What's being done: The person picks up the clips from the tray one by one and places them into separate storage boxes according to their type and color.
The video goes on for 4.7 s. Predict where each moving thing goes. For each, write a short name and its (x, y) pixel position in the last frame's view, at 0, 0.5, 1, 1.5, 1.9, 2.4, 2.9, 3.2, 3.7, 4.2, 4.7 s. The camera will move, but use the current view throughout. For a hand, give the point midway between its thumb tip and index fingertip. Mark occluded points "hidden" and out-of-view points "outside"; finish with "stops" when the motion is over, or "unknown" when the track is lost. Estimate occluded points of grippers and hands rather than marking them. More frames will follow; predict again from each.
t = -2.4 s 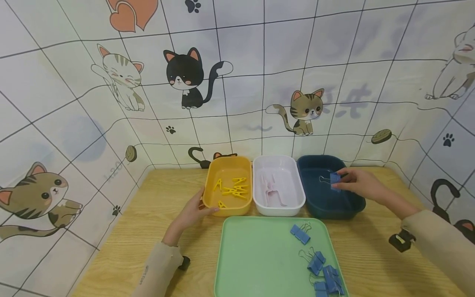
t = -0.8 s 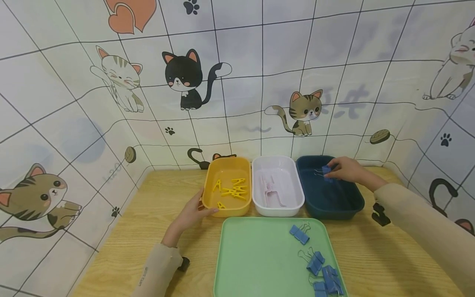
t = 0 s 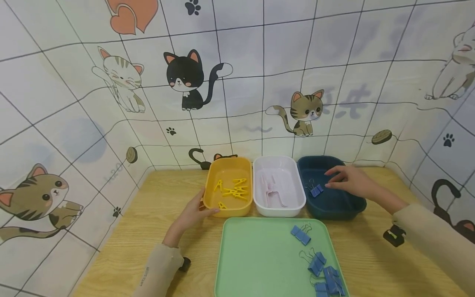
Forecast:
blue binder clip: (301, 235) (301, 235) (301, 235) (301, 235) (301, 235) (301, 236) (301, 236) (302, 236) (303, 234) (307, 225) (311, 213)
right hand: (329, 181) (325, 201) (314, 217) (308, 226) (306, 230) (306, 232) (307, 234) (308, 234) (309, 230) (313, 222) (320, 210)

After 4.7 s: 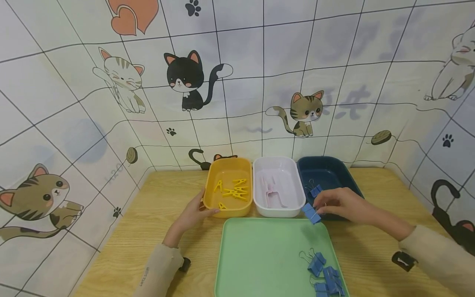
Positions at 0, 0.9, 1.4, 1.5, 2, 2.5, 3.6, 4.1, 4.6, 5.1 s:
blue binder clip: (311, 214) (324, 192) (332, 185) (333, 184) (335, 181) (334, 180) (331, 193) stops
right hand: (320, 211) (334, 191) (342, 184) (343, 183) (344, 181) (344, 180) (339, 179) (338, 189) (337, 194) (331, 210)

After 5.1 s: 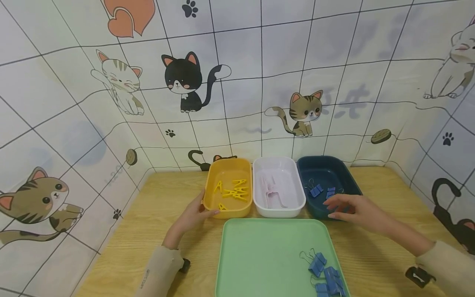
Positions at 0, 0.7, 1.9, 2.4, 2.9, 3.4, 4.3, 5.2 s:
blue binder clip: (318, 265) (318, 265) (317, 265) (314, 256) (314, 248) (316, 238) (323, 212) (329, 195)
right hand: (331, 210) (324, 237) (321, 262) (321, 257) (322, 250) (324, 240) (330, 216) (336, 199)

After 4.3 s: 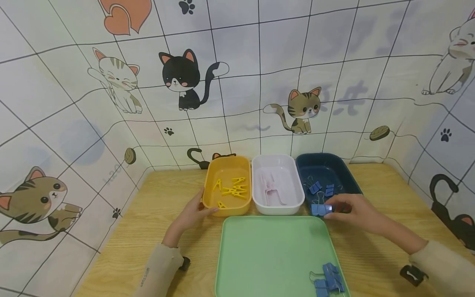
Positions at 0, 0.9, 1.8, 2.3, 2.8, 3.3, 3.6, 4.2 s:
blue binder clip: (321, 210) (327, 192) (331, 184) (330, 181) (329, 179) (328, 179) (320, 196) (320, 196)
right hand: (329, 213) (335, 196) (338, 187) (338, 185) (338, 183) (337, 183) stops

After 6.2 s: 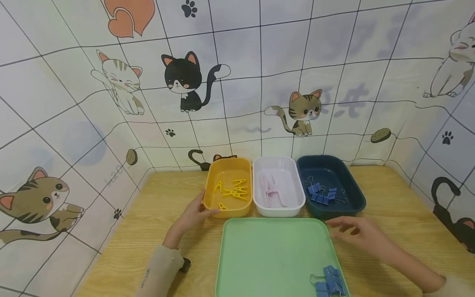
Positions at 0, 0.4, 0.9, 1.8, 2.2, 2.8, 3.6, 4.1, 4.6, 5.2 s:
pair of blue binder clips: (333, 279) (333, 279) (333, 279) (333, 279) (334, 274) (334, 260) (338, 242) (341, 226) (343, 213) (347, 199)
right hand: (332, 229) (330, 242) (334, 262) (336, 278) (337, 273) (338, 261) (340, 244) (344, 230) (346, 215) (350, 201)

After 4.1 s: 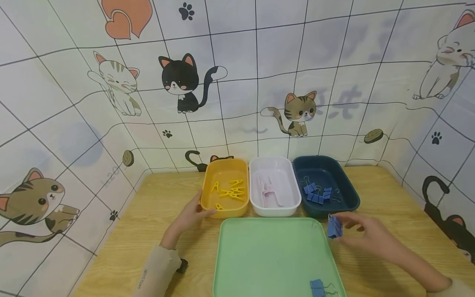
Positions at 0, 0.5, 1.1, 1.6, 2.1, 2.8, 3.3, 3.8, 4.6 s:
pair of blue binder clips: (335, 227) (337, 214) (341, 200) (340, 192) (340, 186) (340, 180) (337, 177) (332, 174) (326, 187)
right hand: (338, 230) (340, 216) (344, 202) (342, 193) (342, 186) (342, 180) (339, 177) (336, 175) (335, 175)

